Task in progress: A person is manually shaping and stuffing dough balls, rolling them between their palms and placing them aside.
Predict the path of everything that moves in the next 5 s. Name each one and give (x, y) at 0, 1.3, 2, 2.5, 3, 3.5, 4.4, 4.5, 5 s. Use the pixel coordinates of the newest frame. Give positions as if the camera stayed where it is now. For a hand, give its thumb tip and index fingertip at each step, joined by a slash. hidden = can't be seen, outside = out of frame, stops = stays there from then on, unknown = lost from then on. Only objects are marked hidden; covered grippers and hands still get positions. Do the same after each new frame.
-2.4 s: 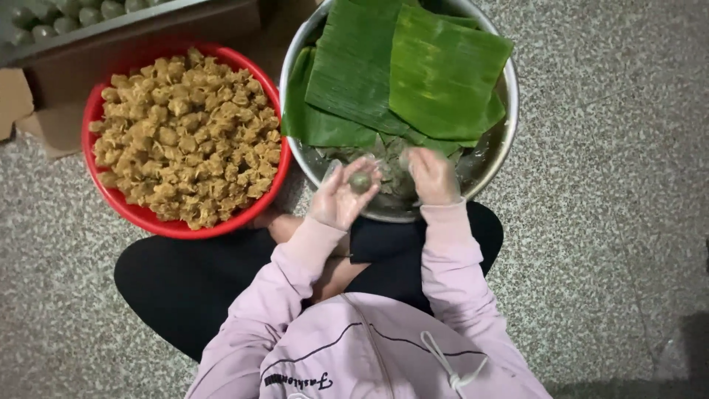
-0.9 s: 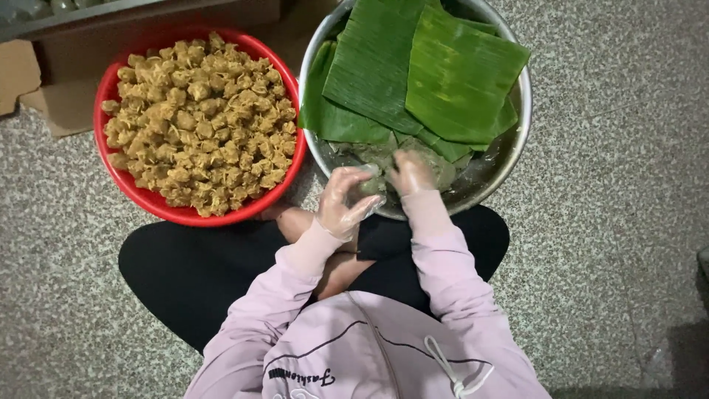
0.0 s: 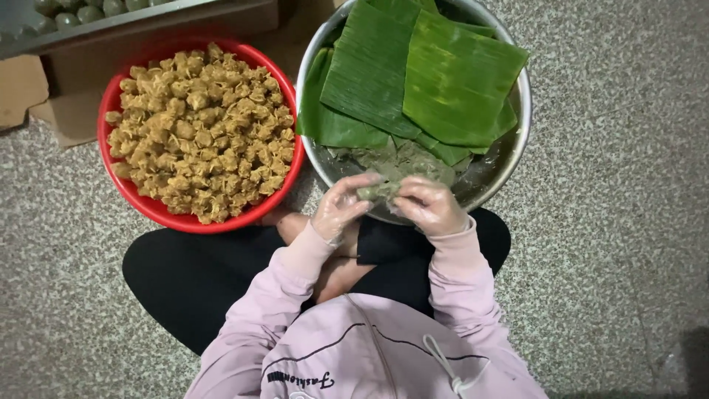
green dough ball: (369, 193) (375, 190) hidden hidden (347, 172) (342, 176) (352, 181) (352, 181) (355, 196)
left hand: (373, 207)/(370, 180) (373, 188)/(372, 168) (333, 159)/(386, 150) (327, 190)/(355, 160) (336, 171)/(343, 152) (325, 171)/(339, 155) (342, 184)/(343, 167) (345, 185)/(345, 166) (359, 198)/(357, 180)
right hand: (393, 203)/(397, 197) (377, 194)/(364, 154) (348, 186)/(371, 133) (351, 179)/(354, 134) (392, 172)/(384, 160) (382, 178)/(383, 182) (378, 192)/(374, 185) (373, 193)/(370, 185) (359, 202)/(354, 190)

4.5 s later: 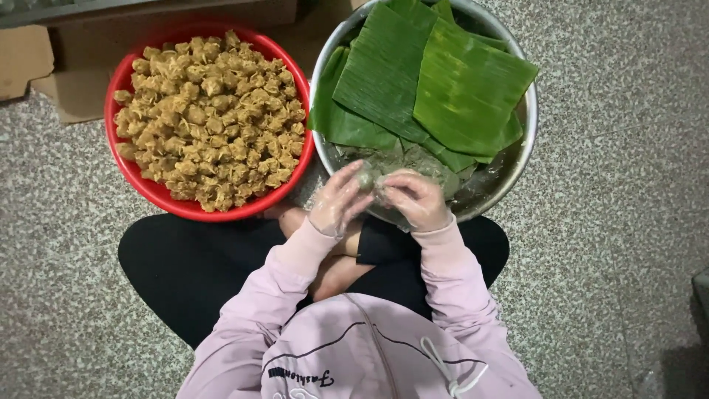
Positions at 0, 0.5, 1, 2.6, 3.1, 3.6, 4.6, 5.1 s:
green dough ball: (363, 180) (366, 195) (368, 196) hidden hidden hidden (16, 15) (16, 15)
left hand: (356, 183)/(357, 164) (369, 198)/(367, 179) (370, 191)/(373, 179) outside unknown
right hand: (385, 193)/(383, 185) (371, 200)/(368, 188) (402, 189)/(398, 159) (421, 152)/(409, 134) (428, 142)/(422, 134) (402, 178)/(368, 161) (380, 205)/(396, 151) (396, 178)/(396, 166)

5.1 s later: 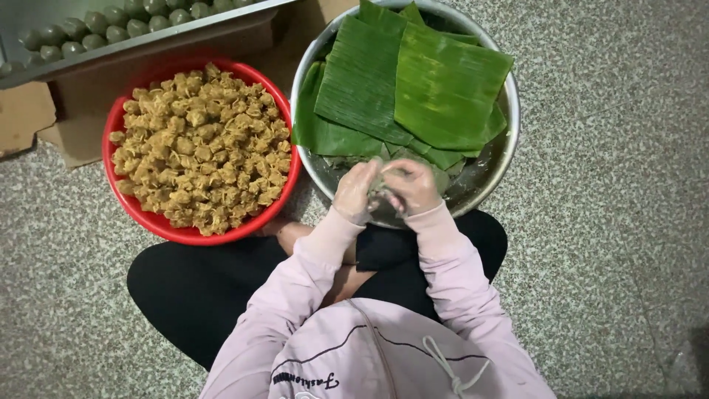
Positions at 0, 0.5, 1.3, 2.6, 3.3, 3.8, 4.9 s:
green dough ball: (379, 186) (374, 188) hidden (332, 215) (295, 212) (278, 199) (338, 211)
yellow filling lump: hidden hidden hidden hidden hidden (301, 136) (342, 215)
left hand: (380, 189)/(375, 165) (379, 191)/(368, 162) (355, 152)/(391, 150) (343, 217)/(342, 208) (308, 211)/(308, 201) (282, 204)/(273, 182) (355, 229)/(349, 198)
right hand: (386, 178)/(386, 166) (358, 203)/(366, 165) (359, 187)/(372, 142) (335, 236)/(327, 200) (294, 225)/(288, 187) (307, 142)/(304, 134) (331, 228)/(330, 198)

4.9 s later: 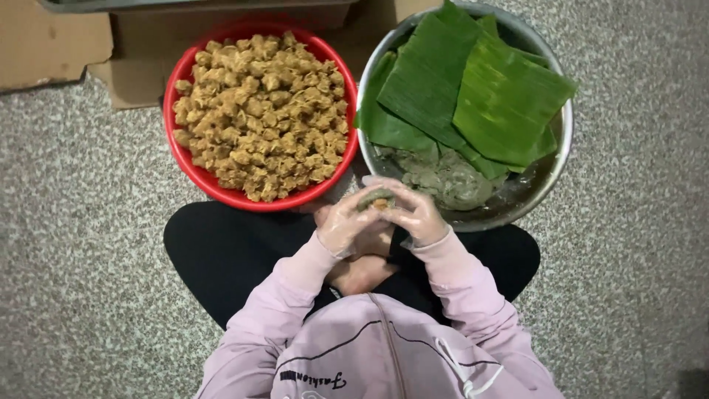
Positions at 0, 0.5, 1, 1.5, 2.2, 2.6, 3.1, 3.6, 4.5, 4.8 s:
green dough ball: (377, 199) (380, 199) (391, 196) (383, 206) (392, 205) (394, 211) (393, 214) (401, 212) (399, 200) (397, 195)
yellow filling lump: (380, 204) (381, 198) (392, 195) (382, 203) hidden hidden hidden hidden hidden hidden
left hand: (390, 220)/(387, 188) (383, 202)/(388, 189) (377, 212)/(383, 184) (366, 200)/(392, 191) (391, 223)/(389, 191) (397, 224)/(398, 195) (408, 224)/(404, 197) (395, 216)/(397, 203) (388, 203)/(394, 187) (385, 196)/(392, 181)
right hand: (370, 215)/(373, 185) (381, 225)/(394, 193) (383, 213)/(400, 182) (376, 220)/(390, 197) (387, 214)/(396, 191) (385, 213)/(389, 197) (402, 203)/(402, 203) (398, 216)/(401, 202) (397, 209)/(406, 191) (378, 215)/(406, 178)

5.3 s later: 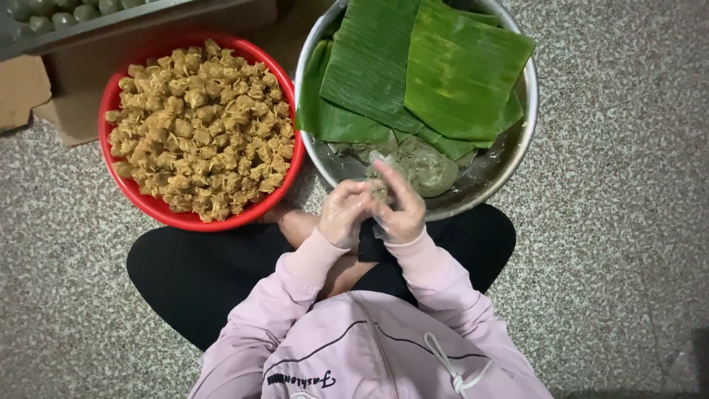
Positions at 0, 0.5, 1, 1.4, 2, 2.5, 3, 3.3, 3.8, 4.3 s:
green dough ball: (377, 193) (369, 193) (367, 195) (372, 195) (374, 204) hidden hidden hidden (376, 173) (364, 172)
left hand: (364, 193)/(363, 184) (358, 193)/(363, 186) (355, 192)/(366, 168) (361, 200)/(368, 175) (370, 198)/(368, 171) (351, 190)/(365, 140) (366, 168)/(392, 174) (358, 178)/(374, 174) (360, 159)/(380, 153) (355, 163)/(365, 153)
right hand: (366, 202)/(377, 169) (366, 198)/(373, 179) (349, 204)/(368, 173) (363, 201)/(369, 176) (378, 192)/(379, 163) (375, 170)/(385, 125) (362, 166)/(380, 128) (366, 165)/(376, 128) (412, 168)/(409, 137) (380, 185)/(392, 136)

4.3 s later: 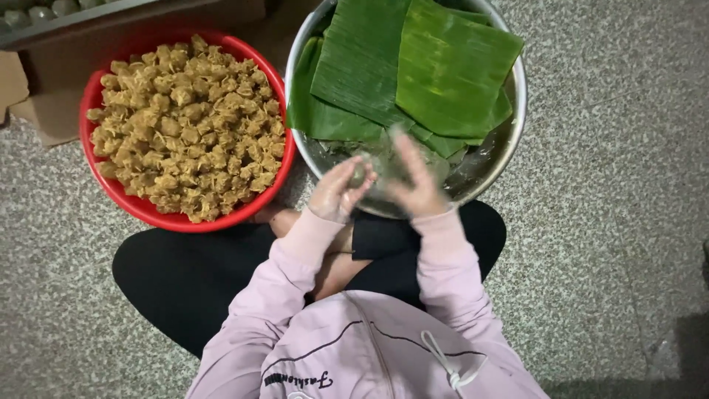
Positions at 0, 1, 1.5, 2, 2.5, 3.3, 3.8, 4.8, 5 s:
green dough ball: (357, 175) (344, 185) (345, 187) (351, 191) (352, 194) hidden hidden (177, 89) hidden
left hand: (348, 167)/(357, 157) (366, 197)/(352, 166) (364, 197)/(355, 172) (370, 203)/(357, 179) (371, 211)/(361, 177) (338, 175)/(370, 160) (326, 165)/(359, 151) (151, 75)/(180, 70) outside
right hand: (374, 188)/(386, 140) (369, 190)/(370, 178) (388, 170)/(390, 168) (382, 190)/(380, 184) (362, 200)/(370, 186) (315, 214)/(322, 163) (348, 172)/(365, 125) (396, 162)/(386, 147) (395, 158)/(387, 147)

